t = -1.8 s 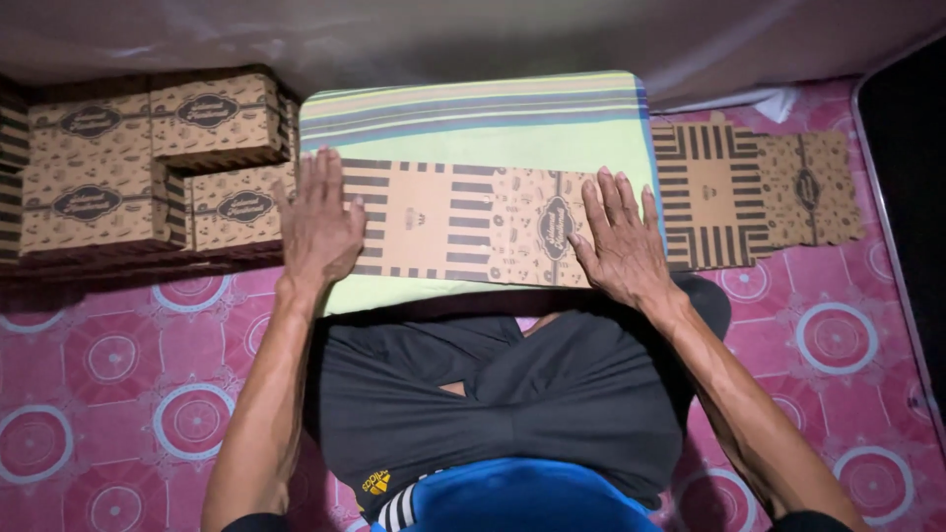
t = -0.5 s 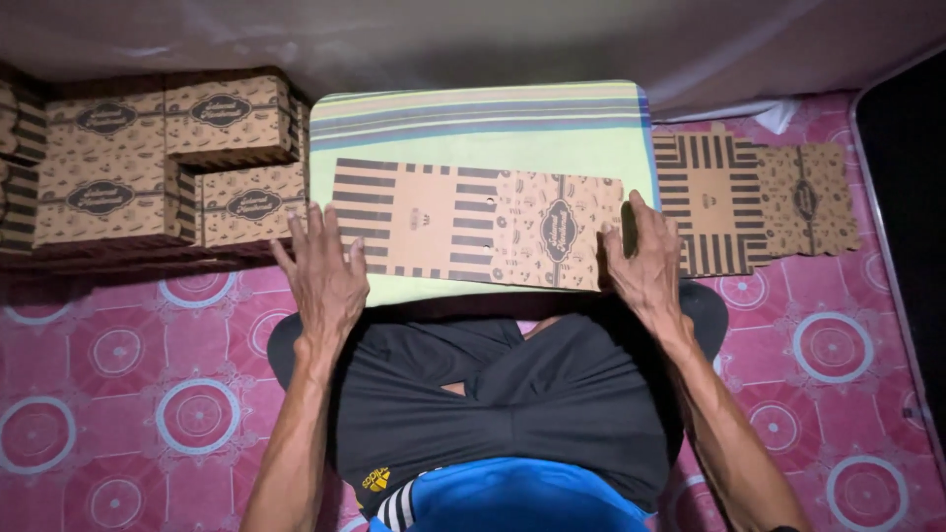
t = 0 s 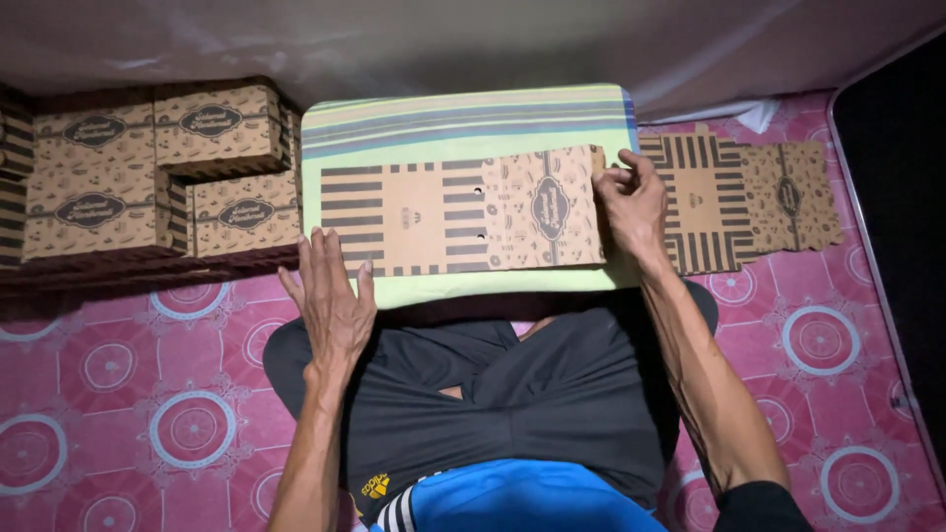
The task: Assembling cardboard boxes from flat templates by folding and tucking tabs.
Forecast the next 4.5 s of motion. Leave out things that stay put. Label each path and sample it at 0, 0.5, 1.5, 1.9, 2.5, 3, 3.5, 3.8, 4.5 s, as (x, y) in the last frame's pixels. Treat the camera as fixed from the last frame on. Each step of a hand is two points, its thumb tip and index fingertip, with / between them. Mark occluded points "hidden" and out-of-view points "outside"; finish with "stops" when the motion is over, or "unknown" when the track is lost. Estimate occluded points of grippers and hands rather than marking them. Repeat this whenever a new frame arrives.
left hand: (365, 265)/(333, 233) (484, 262)/(456, 218) (551, 248)/(525, 210) (475, 251)/(438, 218) (372, 254)/(365, 241) (528, 180)/(525, 148) (347, 201)/(329, 163) (373, 203)/(332, 162) (357, 204)/(329, 167)
right hand: (596, 180)/(621, 156) (535, 211)/(544, 175) (558, 218)/(563, 175) (559, 219)/(563, 174) (561, 217)/(565, 174) (565, 218)/(564, 176) (560, 218)/(557, 177) (430, 231)/(443, 177) (580, 199)/(605, 159)

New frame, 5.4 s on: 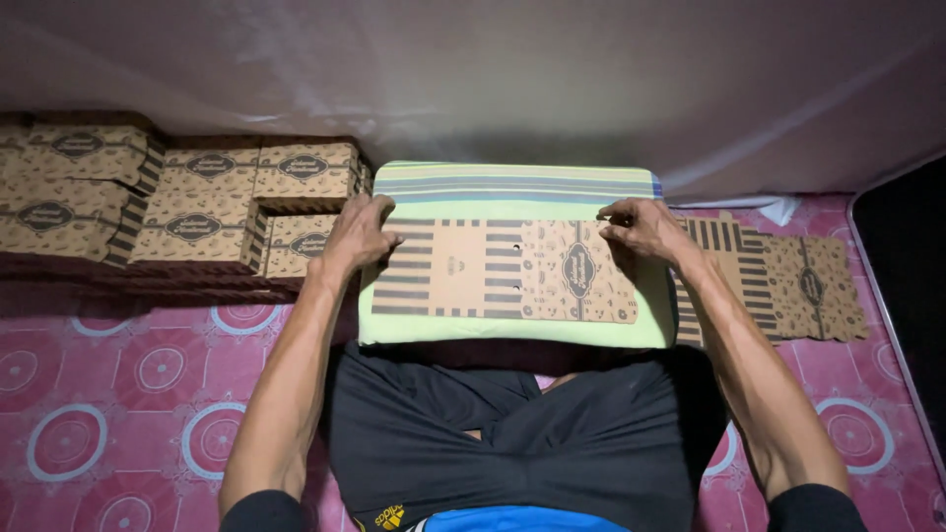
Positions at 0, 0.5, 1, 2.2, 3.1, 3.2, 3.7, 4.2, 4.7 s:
printed brown cardboard box template: (503, 269) (502, 230) (523, 248) stops
left hand: (397, 239)/(393, 207) (377, 201)/(378, 196) (393, 313)/(392, 305) (409, 255)/(413, 245) (441, 291)/(427, 281) (442, 293)/(428, 281) (446, 289)/(431, 279) (446, 280)/(426, 238) (416, 243)/(416, 214)
right hand: (602, 235)/(599, 215) (626, 192)/(621, 182) (659, 260)/(659, 235) (628, 234)/(652, 230) (613, 261)/(614, 241) (609, 261)/(619, 236) (534, 267)/(502, 198) (554, 265)/(555, 216) (649, 252)/(650, 227)

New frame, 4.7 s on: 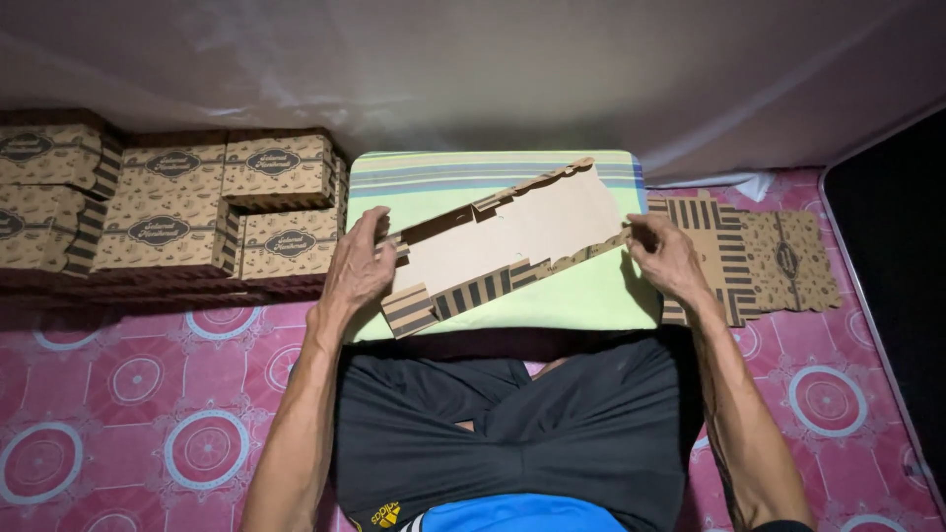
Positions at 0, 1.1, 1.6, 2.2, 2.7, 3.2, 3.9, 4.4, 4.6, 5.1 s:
printed brown cardboard box template: (500, 247) (481, 236) (493, 200) (489, 204) (487, 200) (486, 191) (494, 201) (493, 200) (493, 200) (484, 201)
left hand: (391, 244)/(390, 212) (403, 285)/(404, 284) (451, 268)/(443, 260) (468, 332)/(451, 306) (464, 295)/(434, 267) (449, 251)/(433, 260) (479, 266)/(471, 298) (447, 242)/(447, 261) (455, 272)/(442, 273) (460, 293)/(443, 284)
right hand: (628, 245)/(629, 219) (582, 133)/(577, 126) (555, 179)/(556, 161) (534, 317)/(552, 277) (539, 277)/(557, 244) (544, 241)/(551, 244) (483, 304)/(486, 277) (472, 296)/(477, 288) (476, 289)/(476, 283) (481, 287)/(476, 272)

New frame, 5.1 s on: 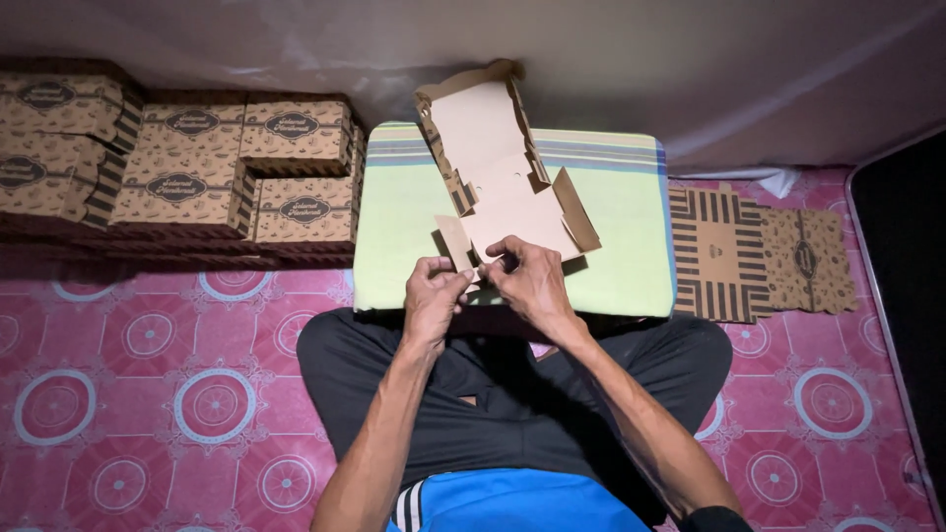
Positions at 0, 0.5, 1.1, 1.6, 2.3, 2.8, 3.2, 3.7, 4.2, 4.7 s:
printed brown cardboard box template: (500, 182) (497, 181) (494, 178) (497, 179) (500, 178) (504, 180) (507, 173) (516, 196) (504, 190) (499, 190)
left hand: (469, 275)/(452, 265) (472, 273)/(456, 265) (478, 267)/(465, 264) (467, 265)/(470, 270) (478, 266)/(484, 272) (459, 161)/(432, 165) (460, 147)/(443, 155) (454, 203)/(452, 233) (454, 217)/(449, 234) (467, 232)/(457, 234)
right hand: (492, 271)/(488, 255) (492, 268)/(491, 249) (492, 267)/(489, 250) (501, 267)/(490, 265) (504, 257)/(501, 256) (483, 279)/(485, 267) (485, 279)/(484, 268) (491, 280)/(492, 270) (474, 238)/(469, 224) (480, 231)/(479, 231)

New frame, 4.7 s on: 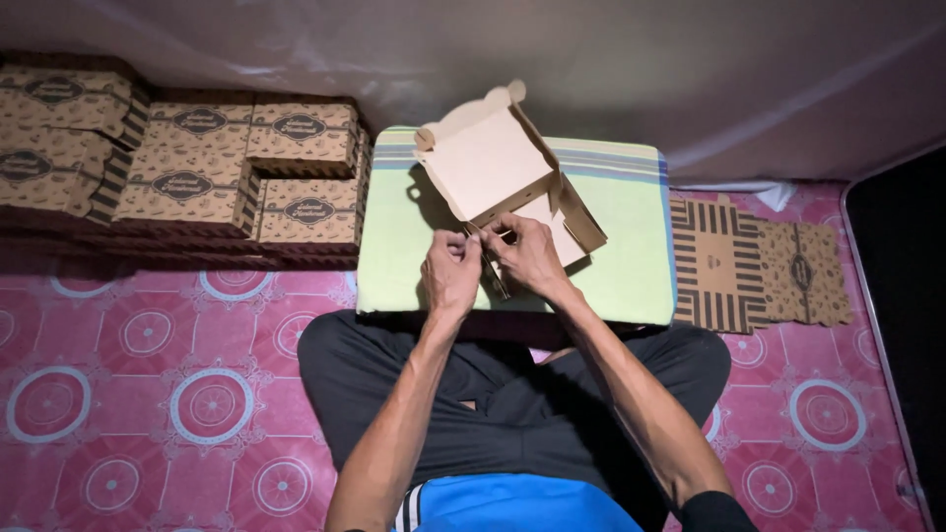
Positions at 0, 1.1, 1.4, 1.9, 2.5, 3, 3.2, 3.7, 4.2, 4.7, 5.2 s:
left hand: (474, 239)/(464, 241) (473, 237)/(471, 245) (473, 239)/(469, 249) (467, 239)/(472, 248) (480, 243)/(481, 262) (460, 272)/(446, 279) (449, 266)/(438, 271) (502, 229)/(496, 230) (551, 220)/(541, 225) (523, 264)/(516, 273) (548, 280)/(534, 284)
right hand: (487, 238)/(487, 238) (484, 237)/(484, 237) (479, 229)/(479, 231) (482, 235)/(484, 240) (567, 204)/(582, 189) (561, 258)/(566, 268) (553, 270)/(562, 271) (538, 268)/(547, 277) (545, 270)/(548, 279) (558, 271)/(554, 281) (561, 272)/(561, 273)

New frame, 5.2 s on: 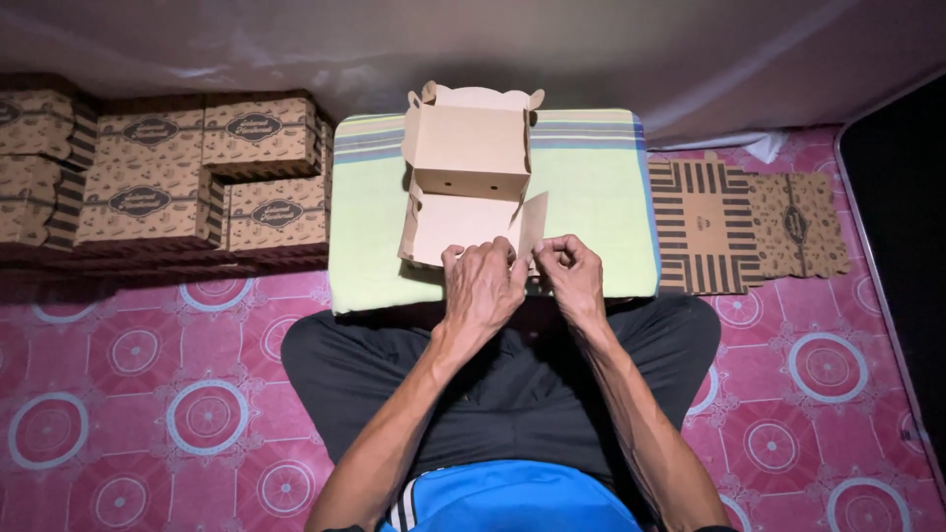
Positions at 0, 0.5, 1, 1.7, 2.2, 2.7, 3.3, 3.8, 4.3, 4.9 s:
left hand: (523, 259)/(510, 265) (513, 254)/(507, 267) (510, 250)/(503, 264) (508, 252)/(504, 267) (508, 252)/(505, 262) (506, 246)/(507, 258) (503, 259)/(494, 260) (496, 266)/(491, 268) (526, 183)/(515, 196) (510, 209)/(509, 216)
right hand: (538, 249)/(540, 250) (531, 259)/(537, 252) (524, 260)/(532, 251) (522, 258)/(530, 253) (521, 257)/(526, 252) (518, 255)/(527, 257) (526, 254)/(527, 269) (524, 256)/(521, 267) (519, 216)/(522, 211) (532, 217)/(529, 219)

